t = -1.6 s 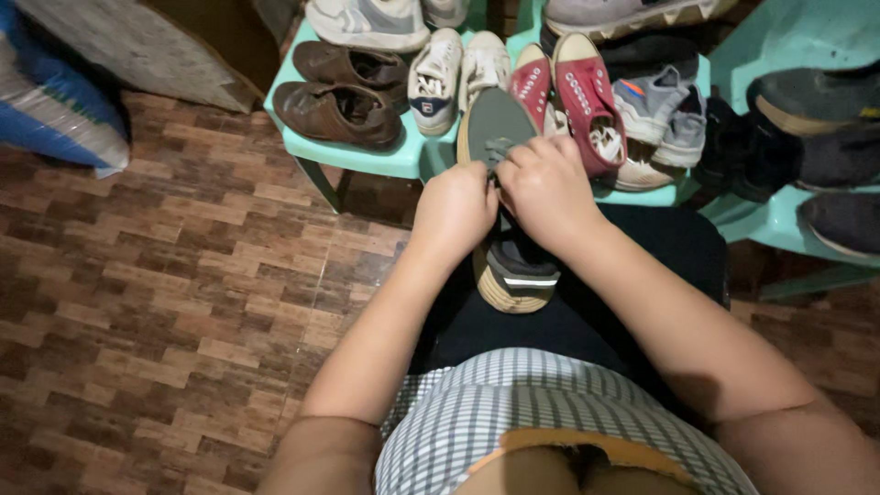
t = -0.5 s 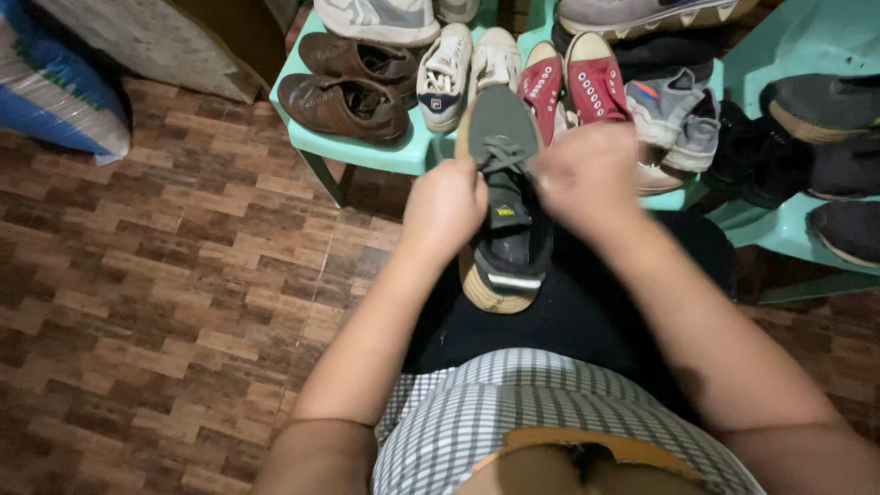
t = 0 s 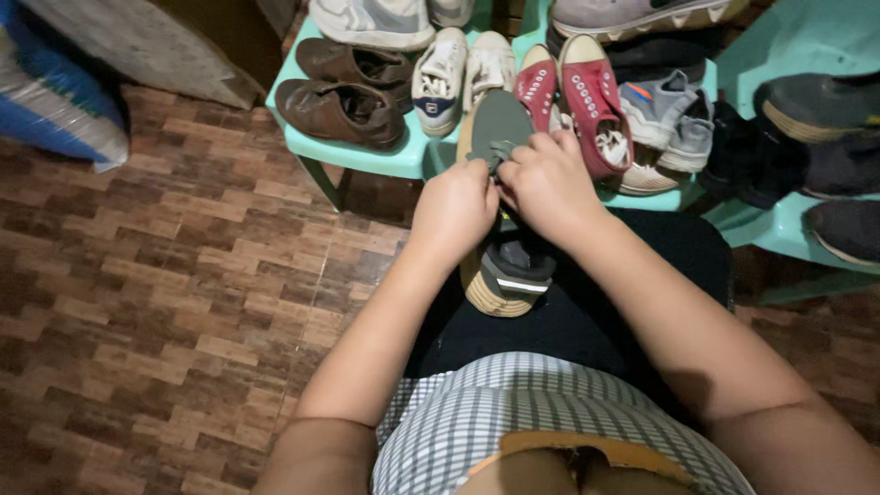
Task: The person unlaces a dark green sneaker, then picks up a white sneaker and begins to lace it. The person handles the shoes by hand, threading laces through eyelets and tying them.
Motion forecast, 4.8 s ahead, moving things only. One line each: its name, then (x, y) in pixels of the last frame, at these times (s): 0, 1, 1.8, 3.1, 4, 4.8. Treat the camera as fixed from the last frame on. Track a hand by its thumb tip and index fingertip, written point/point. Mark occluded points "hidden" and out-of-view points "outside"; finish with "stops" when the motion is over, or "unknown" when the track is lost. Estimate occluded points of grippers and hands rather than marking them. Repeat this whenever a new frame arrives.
dark green sneaker: (505, 206) (489, 212) (487, 198) (494, 197) stops
left hand: (491, 182)/(480, 186) (492, 168)/(492, 164) (411, 202)/(416, 198) (472, 173)/(460, 179) (483, 181)/(471, 186) (470, 179)/(458, 187)
right hand: (503, 191)/(510, 180) (518, 176)/(532, 189) (538, 179)/(545, 178) (524, 183)/(533, 158) (506, 179)/(512, 171) (615, 127)/(625, 128)

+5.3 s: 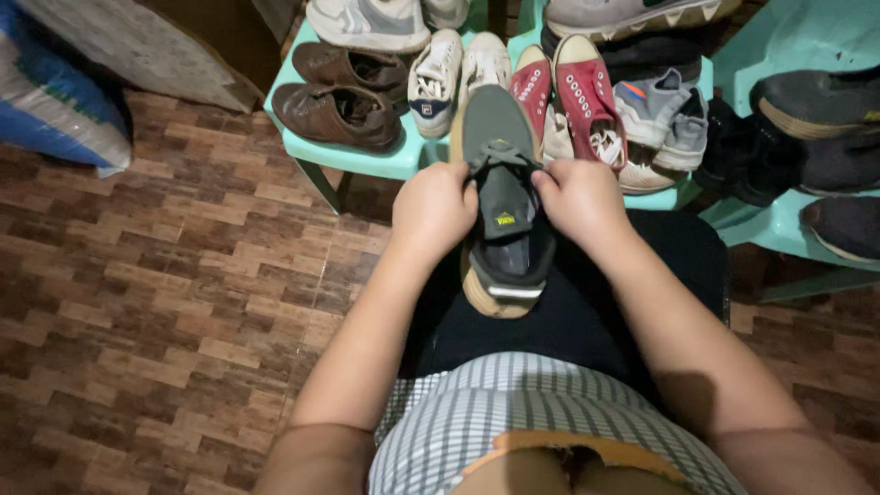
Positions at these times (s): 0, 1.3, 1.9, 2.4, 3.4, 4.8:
dark green sneaker: (500, 203) (509, 191) (517, 192) (515, 192) (502, 198) (500, 189)
left hand: (474, 186)/(463, 189) (527, 183)/(511, 169) (350, 174)/(341, 181) (463, 163)/(457, 163) (475, 165)/(473, 171) (465, 162)/(462, 164)
right hand: (528, 172)/(544, 181) (541, 169)/(550, 177) (557, 167)/(565, 169) (552, 170)/(559, 175) (497, 162)/(504, 163) (637, 124)/(658, 111)

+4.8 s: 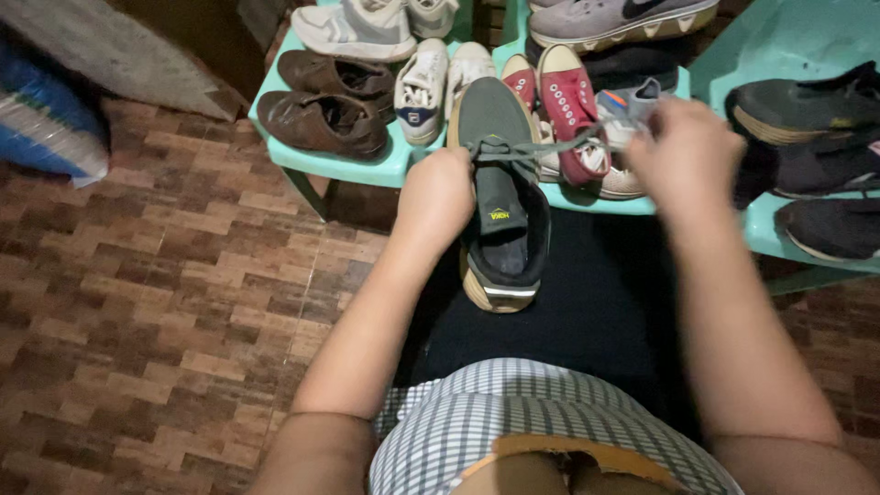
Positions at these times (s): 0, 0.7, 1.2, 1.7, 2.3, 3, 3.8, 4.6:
left hand: (463, 170)/(460, 172) (465, 173)/(460, 178) (479, 169)/(484, 157) (521, 165)/(516, 160) (509, 211)/(489, 199) (532, 186)/(511, 187) (529, 187)/(508, 176) (524, 178)/(512, 173)
right hand: (631, 134)/(650, 122) (716, 105)/(722, 107) (529, 173)/(541, 182) (536, 176)/(546, 183) (536, 168)/(543, 177) (541, 169)/(546, 174) (533, 173)/(541, 178) (530, 173)/(538, 178)

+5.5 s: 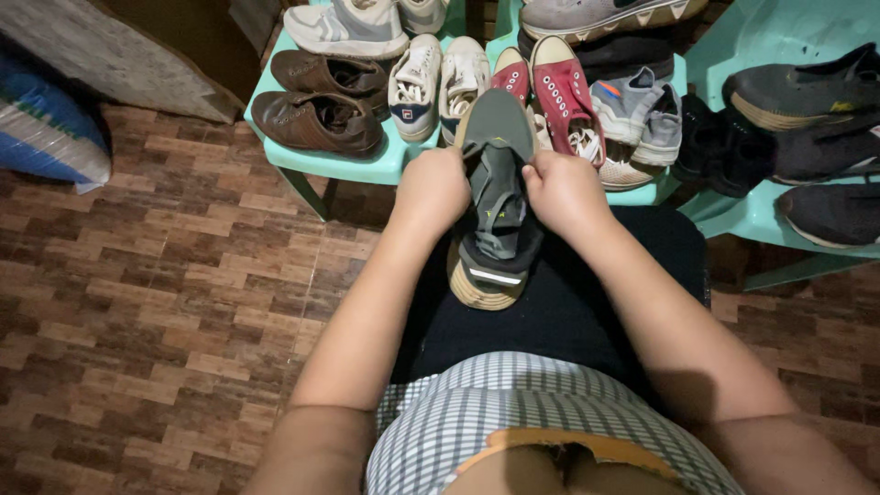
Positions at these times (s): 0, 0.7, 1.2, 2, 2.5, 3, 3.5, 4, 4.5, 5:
dark green sneaker: (495, 201) (488, 200) (490, 198) (496, 196) (501, 202) (498, 206) (501, 207) (499, 204) (499, 197) (661, 114)
left hand: (460, 170)/(455, 171) (442, 164)/(437, 168) (456, 174)/(453, 174) (474, 176)/(465, 177) (469, 179)/(466, 179) (475, 179)/(474, 180) (466, 175)/(464, 177) (474, 174)/(466, 177) (493, 187)/(474, 166) (661, 146)/(662, 62)
right hand: (523, 168)/(532, 171) (525, 211)/(541, 201) (490, 179)/(503, 171) (485, 181)/(502, 162) (531, 204)/(530, 181) (521, 238)/(523, 241) (524, 175)/(519, 166) (503, 235)/(498, 225) (531, 200)/(537, 186) (651, 227)/(683, 191)

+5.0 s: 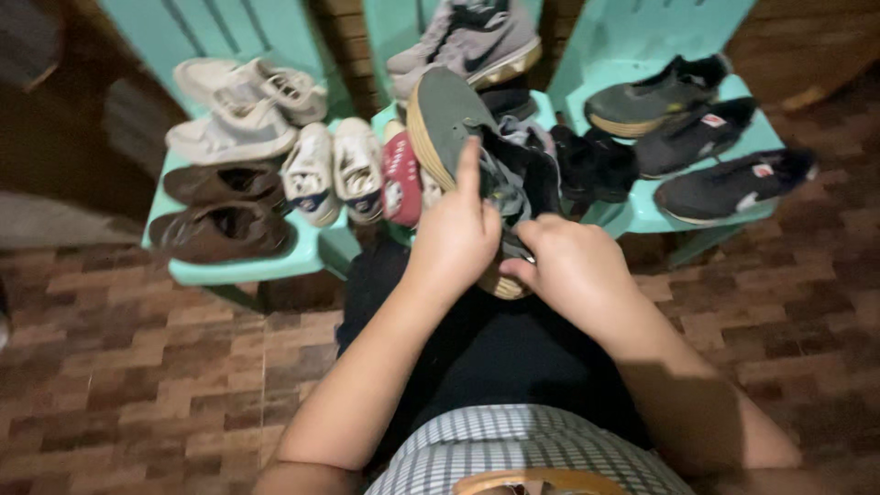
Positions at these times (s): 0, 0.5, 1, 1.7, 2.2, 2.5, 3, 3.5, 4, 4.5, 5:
dark green sneaker: (484, 172) (565, 139) (648, 58) (656, 42) (650, 51) stops
red canvas sneaker: (400, 176) (400, 176) (400, 176) (400, 176) (400, 176) (390, 153) (391, 168) (380, 172) (263, 157) (279, 159) (279, 159)
red canvas sneaker: (432, 159) (432, 159) (432, 159) (432, 159) (432, 159) (432, 159) (444, 167) (428, 158) (316, 146) (319, 148) (332, 141)
pair of small gray-blue sneakers: (533, 138) (533, 138) (533, 138) (533, 138) (522, 147) (507, 142) (504, 155) (504, 155) (504, 155) (503, 150) (509, 153)
left hand: (487, 202)/(461, 136) (571, 162)/(570, 132) (620, 101)/(623, 35) (577, 111)/(577, 65) (510, 136)/(512, 117) (437, 178)/(427, 151) (401, 204)/(399, 188) (376, 190)/(378, 179) (280, 195)/(285, 176) (345, 200)/(338, 175) (472, 195)/(469, 173)
right hand: (506, 271)/(520, 233) (649, 196)/(661, 164) (668, 83)/(676, 66) (698, 38)/(709, 23) (571, 108)/(575, 100) (498, 171)/(500, 140) (466, 228)/(467, 218) (447, 194)/(458, 176) (312, 181)/(309, 175) (453, 169)/(462, 141) (491, 183)/(503, 155)

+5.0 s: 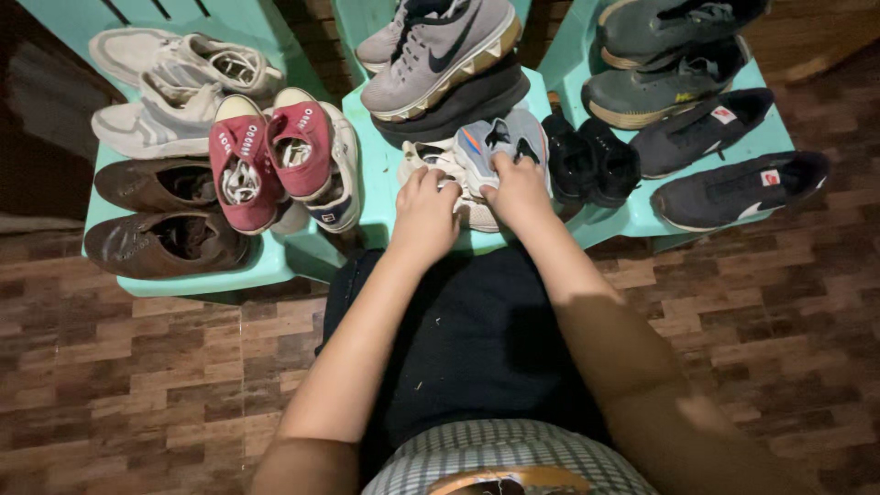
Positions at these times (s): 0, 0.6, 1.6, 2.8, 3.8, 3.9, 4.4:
pair of small gray-blue sneakers: (502, 151) (499, 142) (692, 134) (702, 143) stops
pair of small black shoes: (591, 161) (591, 161) (586, 151) (621, 138) (598, 163) stops
white knit sneaker: (470, 210) (470, 210) (470, 210) (470, 210) (480, 215) (444, 218) (356, 321)
left hand: (459, 213)/(456, 190) (477, 206)/(476, 185) (597, 191)/(619, 162) (598, 189)/(610, 162) (429, 270)/(433, 269) (407, 299)/(406, 296) (345, 366)/(328, 348)
right hand: (481, 191)/(494, 160) (486, 187)/(509, 152) (700, 177)/(718, 156) (629, 168)/(642, 155) (459, 251)/(482, 227) (446, 259)/(458, 236) (364, 339)/(358, 329)

